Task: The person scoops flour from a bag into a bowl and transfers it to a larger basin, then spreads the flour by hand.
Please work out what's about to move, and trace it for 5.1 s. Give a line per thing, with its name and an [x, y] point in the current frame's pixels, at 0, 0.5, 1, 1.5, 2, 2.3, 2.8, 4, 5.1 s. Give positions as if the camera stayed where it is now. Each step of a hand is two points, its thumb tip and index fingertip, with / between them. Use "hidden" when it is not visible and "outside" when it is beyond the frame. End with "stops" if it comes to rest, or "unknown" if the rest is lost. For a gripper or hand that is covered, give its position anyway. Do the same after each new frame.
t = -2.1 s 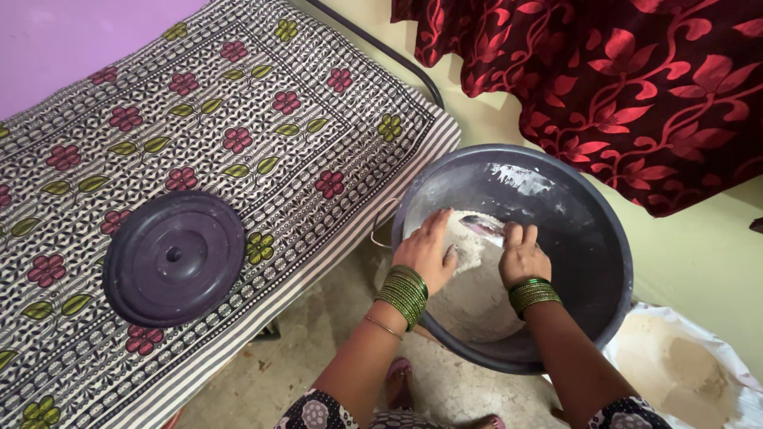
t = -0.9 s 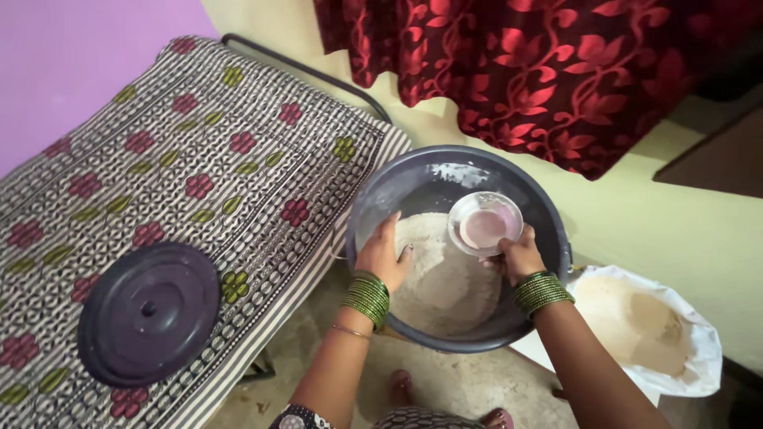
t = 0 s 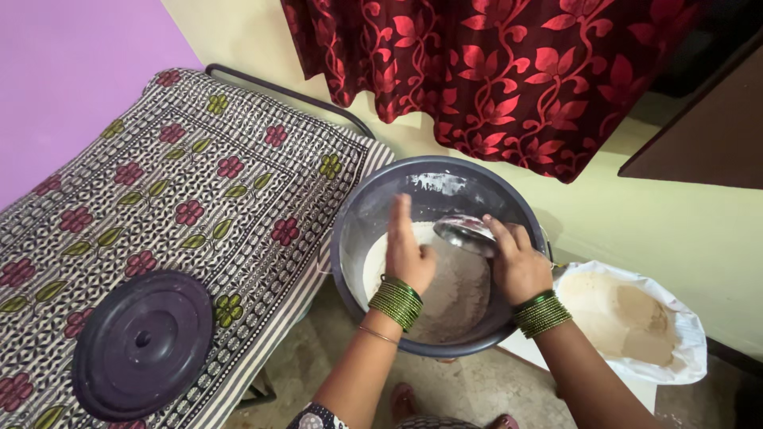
small steel bowl: [466, 236] [474, 239] [506, 243] [607, 267] [613, 308] [600, 312] [600, 315] [570, 283] [592, 305]
left hand: [419, 243]/[401, 195] [448, 259]/[444, 206] [472, 252]/[457, 206] [547, 266]/[537, 216] [596, 294]/[595, 249] [585, 309]/[585, 269] [566, 302]/[556, 257] [544, 292]/[541, 260] [557, 307]/[553, 270]
right hand: [492, 249]/[487, 218] [506, 252]/[500, 218] [530, 263]/[523, 248] [623, 298]/[621, 281] [625, 331]/[627, 318] [612, 326]/[626, 319] [609, 322]/[633, 316] [584, 288]/[589, 275] [612, 328]/[626, 305]

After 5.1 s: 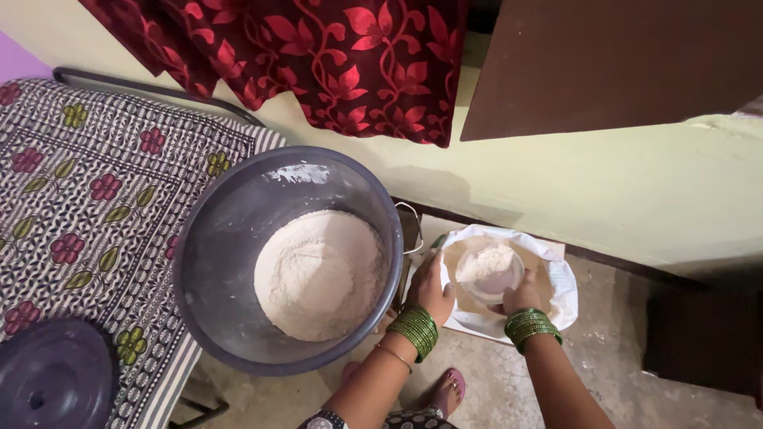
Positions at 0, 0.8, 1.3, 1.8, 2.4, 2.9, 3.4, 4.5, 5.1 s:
small steel bowl: [490, 272] [507, 273] [509, 271] [523, 267] [516, 267] [520, 244] [480, 227] [359, 230] [344, 235]
left hand: [448, 286]/[439, 249] [449, 292]/[446, 267] [451, 293]/[450, 268] [452, 293]/[451, 269] [456, 292]/[457, 265] [448, 282]/[445, 252] [399, 273]/[393, 245] [270, 278]/[258, 254] [250, 279]/[241, 251]
right hand: [508, 292]/[522, 265] [517, 294]/[539, 262] [517, 293]/[535, 276] [525, 287]/[543, 274] [526, 287]/[533, 271] [532, 266]/[539, 248] [495, 251]/[501, 230] [375, 245]/[381, 227] [359, 250]/[364, 231]

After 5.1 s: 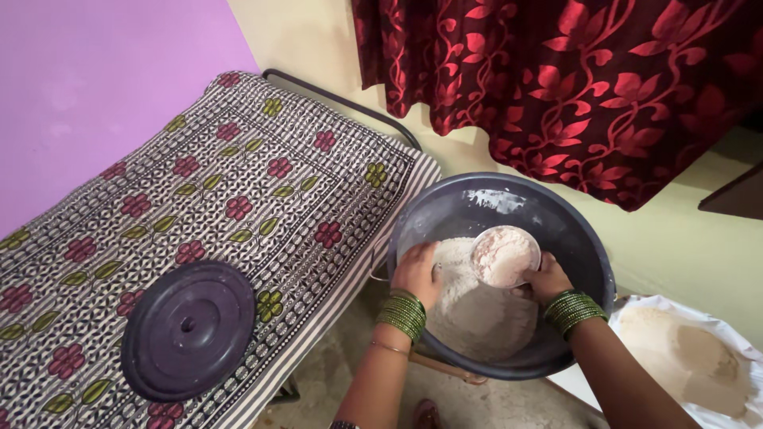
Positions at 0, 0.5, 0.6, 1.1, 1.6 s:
right hand: [521, 274]/[525, 258] [509, 268]/[518, 250] [509, 269]/[517, 251] [508, 268]/[521, 248] [511, 270]/[518, 239]

